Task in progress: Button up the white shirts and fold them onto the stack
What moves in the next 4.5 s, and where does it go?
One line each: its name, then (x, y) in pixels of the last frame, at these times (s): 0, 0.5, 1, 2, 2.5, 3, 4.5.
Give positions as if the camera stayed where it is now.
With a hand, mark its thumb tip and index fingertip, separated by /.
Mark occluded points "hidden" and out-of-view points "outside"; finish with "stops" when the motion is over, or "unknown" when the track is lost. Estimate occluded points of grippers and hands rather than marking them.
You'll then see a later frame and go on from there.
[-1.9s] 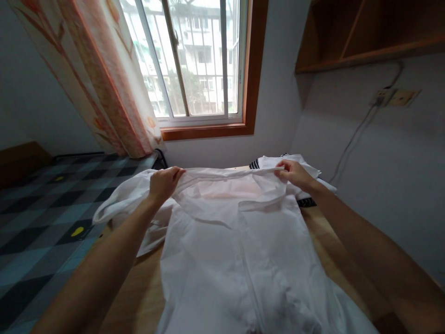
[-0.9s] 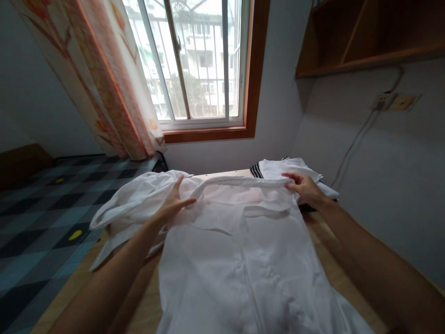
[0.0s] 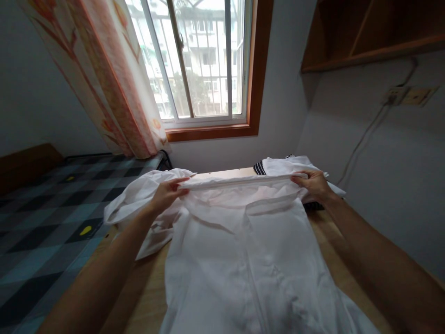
white button-up shirt: (246, 249) (243, 242) (235, 235) (244, 244) (240, 238) (240, 235) (243, 243)
left hand: (190, 192)/(189, 180) (187, 178)/(184, 181) (206, 171)/(204, 169) (256, 258)/(237, 252) (227, 196)/(224, 196) (218, 179)/(215, 184) (229, 198)/(229, 194)
right hand: (291, 178)/(294, 176) (288, 167)/(293, 172) (246, 165)/(248, 163) (244, 220)/(235, 213) (248, 186)/(249, 182) (248, 181)/(248, 180) (261, 251)/(250, 235)

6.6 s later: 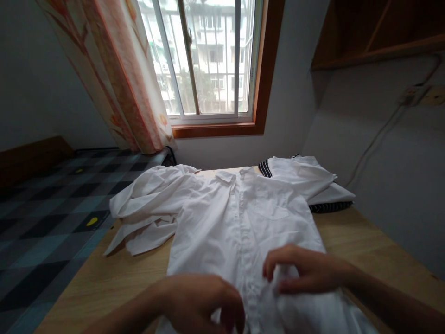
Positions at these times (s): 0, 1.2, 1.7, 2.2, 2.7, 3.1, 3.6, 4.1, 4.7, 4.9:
white button-up shirt: (243, 241) (243, 229) (242, 227) (241, 228) (241, 227) (242, 226) (243, 226) (242, 224) (243, 231) (244, 235)
right hand: (279, 289)/(269, 281) (260, 182)/(257, 183) (263, 176)/(263, 180) (264, 176)/(256, 165) (262, 174)/(250, 171) (252, 178)/(252, 177) (245, 170)/(243, 171) (240, 172)/(238, 172) (244, 171)/(246, 164) (238, 190)/(239, 181)

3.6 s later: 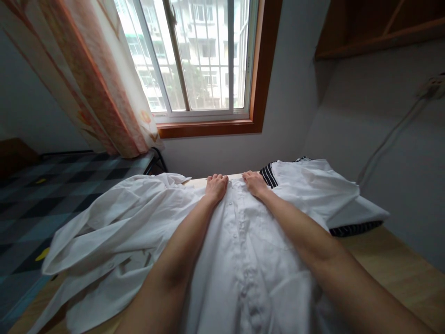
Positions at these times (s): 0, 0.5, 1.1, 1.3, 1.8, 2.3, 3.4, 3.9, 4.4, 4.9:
white button-up shirt: (245, 250) (244, 248) (246, 262) (248, 268) (250, 289) (251, 291) (246, 261) stops
left hand: (227, 180)/(227, 182) (226, 180)/(228, 180) (240, 213)/(233, 198) (243, 221)/(235, 201) (241, 221)/(236, 204) (242, 274)/(240, 236) (232, 188)/(231, 187) stops
right hand: (244, 178)/(242, 179) (239, 180)/(236, 180) (244, 180)/(247, 171) (238, 207)/(239, 194) (257, 286)/(245, 249) (263, 279)/(252, 263) (245, 185)/(244, 186) (248, 185)/(244, 183) (245, 185)/(242, 185) (239, 189)/(236, 188)

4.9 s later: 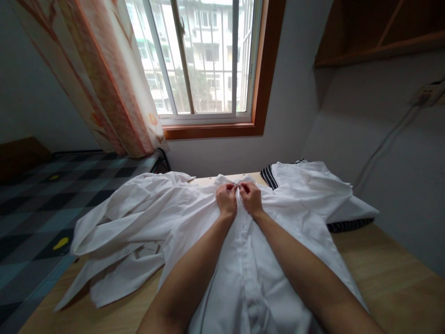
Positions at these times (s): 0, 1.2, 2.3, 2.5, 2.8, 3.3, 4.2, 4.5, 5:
left hand: (235, 186)/(235, 187) (236, 187)/(239, 189) (236, 188)/(234, 188) (236, 186)/(234, 187) (236, 186)/(234, 187) (237, 190)/(236, 189) (225, 181)/(221, 178) (222, 185)/(219, 184) (219, 175)/(217, 169)

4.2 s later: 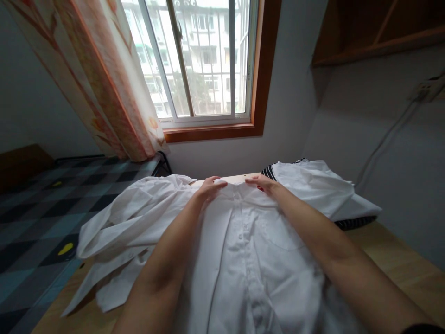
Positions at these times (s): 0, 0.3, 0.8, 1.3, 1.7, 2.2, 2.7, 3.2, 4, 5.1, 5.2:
white button-up shirt: (248, 250) (250, 253) (250, 251) (250, 252) (252, 262) (255, 273) (258, 286) (262, 294) (259, 298) (252, 270) (254, 269)
left hand: (226, 183)/(222, 179) (224, 186)/(220, 185) (220, 177)/(218, 171) (240, 197)/(234, 185) (248, 213)/(246, 202) (256, 235)/(252, 233) (262, 249)/(257, 249) (250, 287)/(239, 279) (253, 303)/(244, 300) (238, 210)/(240, 209) (241, 210)/(241, 210)

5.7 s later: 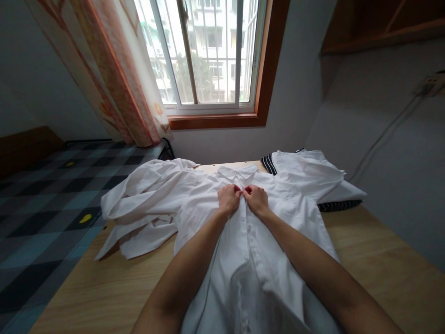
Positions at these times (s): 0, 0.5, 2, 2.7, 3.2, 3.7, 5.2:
white button-up shirt: (248, 238) (249, 238) (248, 238) (247, 237) (247, 237) (247, 237) (248, 252)
left hand: (240, 191)/(239, 193) (240, 190)/(241, 191) (241, 190)/(240, 187) (240, 190)/(240, 186) (239, 188)/(237, 184) (242, 189)/(240, 187) (234, 217)/(236, 205)
right hand: (244, 191)/(244, 192) (244, 189)/(242, 189) (244, 192)/(241, 191) (243, 188)/(243, 190) (243, 188)/(243, 190) (243, 186)/(244, 189) (244, 225)/(244, 217)

